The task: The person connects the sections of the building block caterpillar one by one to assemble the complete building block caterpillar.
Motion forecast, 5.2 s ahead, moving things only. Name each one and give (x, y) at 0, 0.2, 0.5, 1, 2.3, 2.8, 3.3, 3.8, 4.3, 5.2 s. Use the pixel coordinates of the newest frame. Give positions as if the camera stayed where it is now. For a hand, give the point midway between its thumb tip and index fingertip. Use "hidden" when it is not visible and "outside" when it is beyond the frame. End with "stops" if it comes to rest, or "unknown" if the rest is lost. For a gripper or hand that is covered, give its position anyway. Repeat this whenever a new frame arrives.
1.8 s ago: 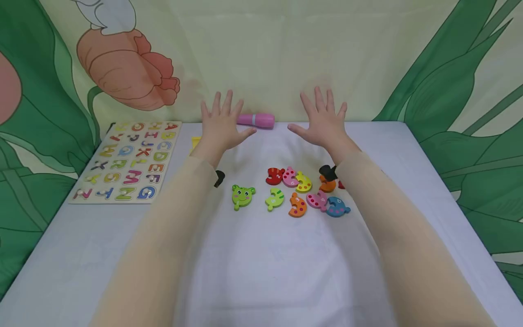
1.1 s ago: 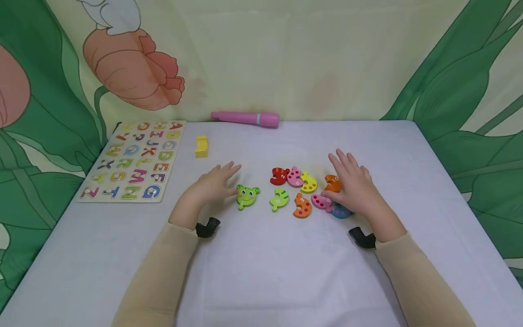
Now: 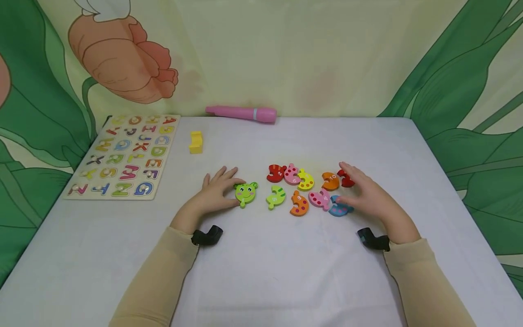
red caterpillar section numbered 2: (275, 174) (275, 174) (275, 174) (275, 174) (271, 188) (248, 204) (244, 205) stops
right hand: (340, 182) (337, 183) (326, 181) (279, 170) (269, 187) (251, 204) (246, 205) (247, 208) (247, 208) (260, 200)

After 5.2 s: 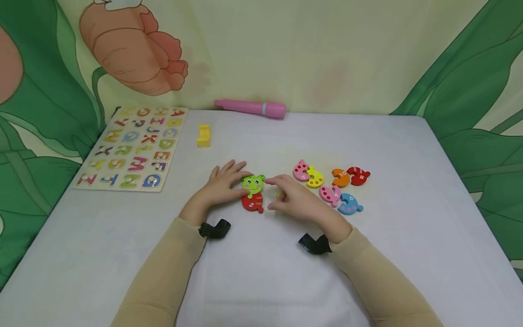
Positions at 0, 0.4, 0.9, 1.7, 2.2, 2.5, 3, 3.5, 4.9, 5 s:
orange caterpillar section with dots: (304, 202) (304, 202) (302, 205) (263, 211) stops
right hand: (269, 196) (305, 204) (303, 207) (264, 212) (263, 212) (263, 211) (285, 185) (329, 166) (330, 196) (330, 193)

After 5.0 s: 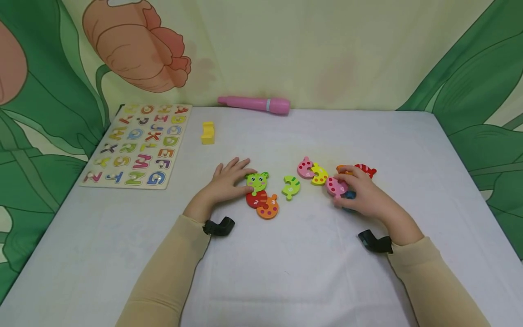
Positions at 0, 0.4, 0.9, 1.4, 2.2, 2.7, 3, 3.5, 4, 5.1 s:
pink caterpillar section with dots: (336, 187) (324, 181) (308, 184) (294, 197) (289, 203) (280, 196) stops
green striped caterpillar section: (292, 186) (292, 186) (292, 186) (292, 186) (292, 179) (291, 173) stops
right hand: (336, 190) (324, 184) (309, 181) (293, 195) (291, 202) (282, 195) (282, 196) (282, 196) (282, 196) (329, 166)

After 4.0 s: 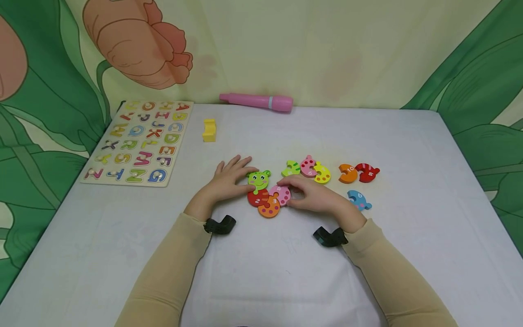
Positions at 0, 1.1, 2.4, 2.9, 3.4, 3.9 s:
green striped caterpillar section: (292, 168) (292, 168) (292, 171) (297, 169) (303, 177) (297, 182)
right hand: (284, 195) (332, 165) (291, 170) (296, 169) (300, 174) (299, 180)

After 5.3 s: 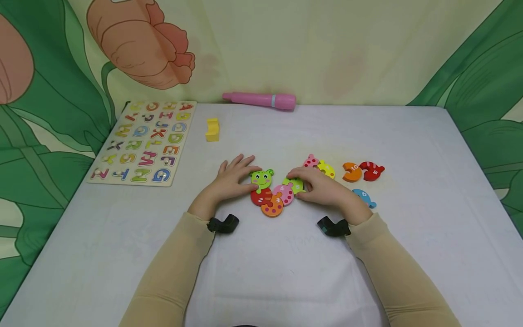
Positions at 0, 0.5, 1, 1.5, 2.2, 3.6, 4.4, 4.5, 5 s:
blue caterpillar section: (364, 198) (364, 198) (364, 198) (362, 201) (343, 193) (306, 194) stops
right hand: (293, 187) (320, 167) (362, 191) (360, 201) (343, 195) (307, 194) (307, 195) (307, 195) (327, 176)

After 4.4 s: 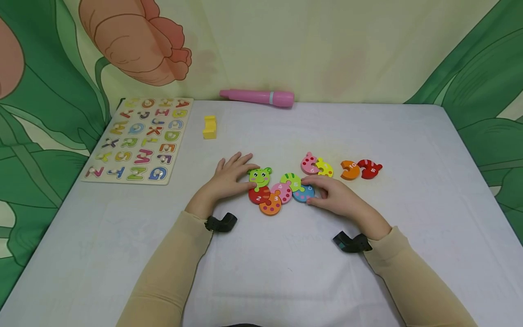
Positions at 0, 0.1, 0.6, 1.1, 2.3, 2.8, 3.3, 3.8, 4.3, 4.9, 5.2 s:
yellow caterpillar section with dots: (325, 168) (325, 168) (325, 168) (325, 168) (325, 168) (327, 170) (333, 172) (327, 184) (319, 199) stops
right hand: (306, 193) (306, 193) (325, 174) (365, 157) (334, 169) (328, 171) (331, 172) (328, 183) (321, 197) (321, 202) (320, 201)

